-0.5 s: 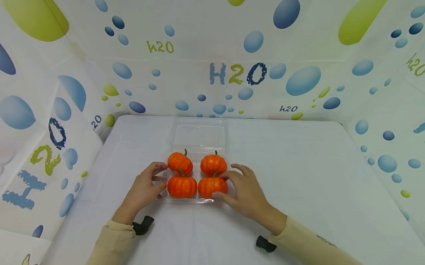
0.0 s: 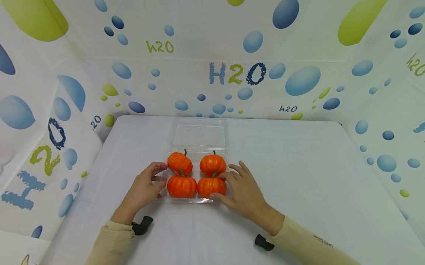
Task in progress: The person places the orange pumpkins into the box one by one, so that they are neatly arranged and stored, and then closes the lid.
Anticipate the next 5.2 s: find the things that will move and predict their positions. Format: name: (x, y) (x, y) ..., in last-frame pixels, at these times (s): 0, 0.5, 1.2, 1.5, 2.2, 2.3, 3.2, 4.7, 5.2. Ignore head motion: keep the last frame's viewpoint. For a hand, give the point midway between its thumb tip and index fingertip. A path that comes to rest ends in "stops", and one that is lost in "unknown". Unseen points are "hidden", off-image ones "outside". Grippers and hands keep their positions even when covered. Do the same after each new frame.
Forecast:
left hand: (161, 174) (158, 165) (150, 126) (155, 106) (137, 104) (137, 107) (147, 122) (144, 153) (147, 165)
right hand: (210, 186) (214, 183) (220, 136) (226, 111) (241, 108) (241, 112) unknown

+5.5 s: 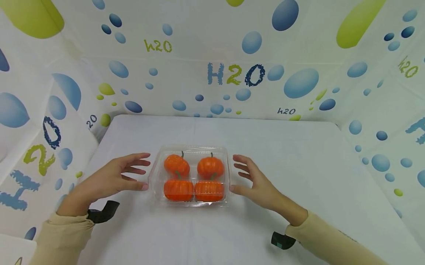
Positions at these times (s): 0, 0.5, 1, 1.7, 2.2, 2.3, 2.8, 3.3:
left hand: (144, 170) (146, 180) (148, 190) (146, 203) stops
right hand: (226, 171) (226, 179) (223, 191) (223, 206) stops

